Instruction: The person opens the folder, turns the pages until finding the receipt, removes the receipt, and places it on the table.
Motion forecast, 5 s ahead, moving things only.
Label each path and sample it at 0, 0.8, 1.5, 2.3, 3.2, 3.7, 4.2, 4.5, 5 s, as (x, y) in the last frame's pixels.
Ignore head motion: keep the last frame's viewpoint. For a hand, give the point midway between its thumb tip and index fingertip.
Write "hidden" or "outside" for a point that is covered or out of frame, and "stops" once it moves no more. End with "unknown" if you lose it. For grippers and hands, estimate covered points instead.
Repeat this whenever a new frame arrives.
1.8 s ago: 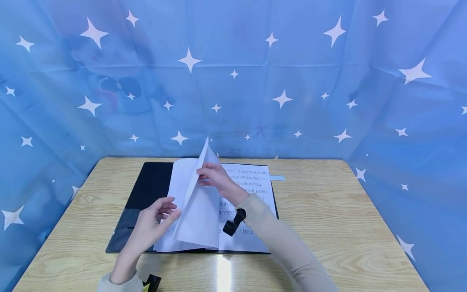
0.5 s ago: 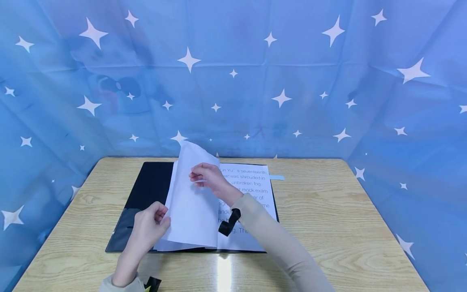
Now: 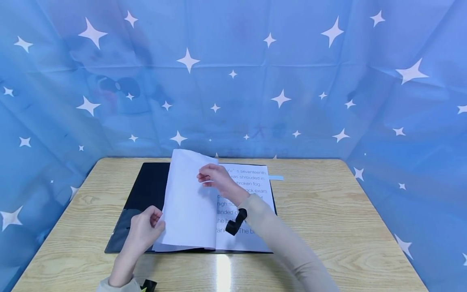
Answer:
white printed page: (252, 189) (252, 189) (252, 189) (252, 189) (242, 203) (241, 202) (240, 200) stops
left hand: (167, 221) (165, 226) (166, 227) (170, 230) stops
right hand: (205, 173) (224, 172) (246, 171) (269, 165) (274, 162) (272, 163) (272, 168) (269, 172) (262, 173)

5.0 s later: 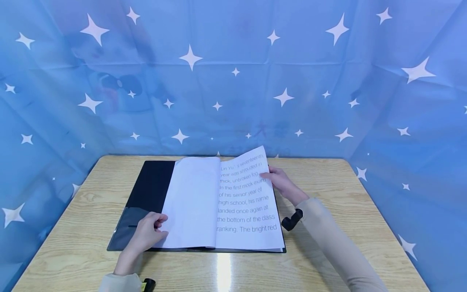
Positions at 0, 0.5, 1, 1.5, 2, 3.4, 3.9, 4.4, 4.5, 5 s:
white printed page: (247, 200) (244, 199) (240, 197) (233, 196) (222, 194) (197, 199) (196, 200) (194, 200) stops
left hand: (171, 227) (171, 227) (171, 227) (171, 227) (171, 227) (178, 213) (180, 216) (173, 217) stops
right hand: (264, 172) (257, 173) (251, 171) (236, 172) (223, 171) (199, 173) (194, 177) (194, 177) (194, 177) (205, 179)

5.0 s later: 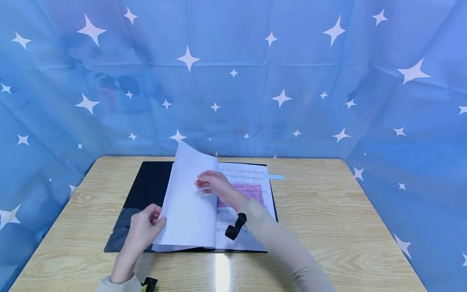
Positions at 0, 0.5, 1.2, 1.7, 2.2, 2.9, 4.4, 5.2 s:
pink receipt: (246, 193) (246, 193) (246, 193) (246, 193) (243, 194) (242, 194) (248, 190) (261, 193)
right hand: (203, 179) (219, 180) (245, 181) (258, 184) (263, 184) (262, 190) (269, 185) (283, 190)

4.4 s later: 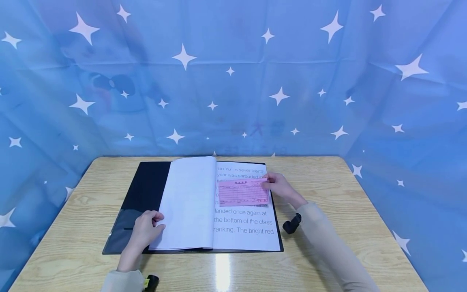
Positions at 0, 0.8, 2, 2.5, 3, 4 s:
pink receipt: (244, 192) (257, 195) (281, 198) (294, 202) (303, 203) (304, 202)
right hand: (267, 184) (281, 188) (305, 193) (319, 197) (327, 196) (326, 193)

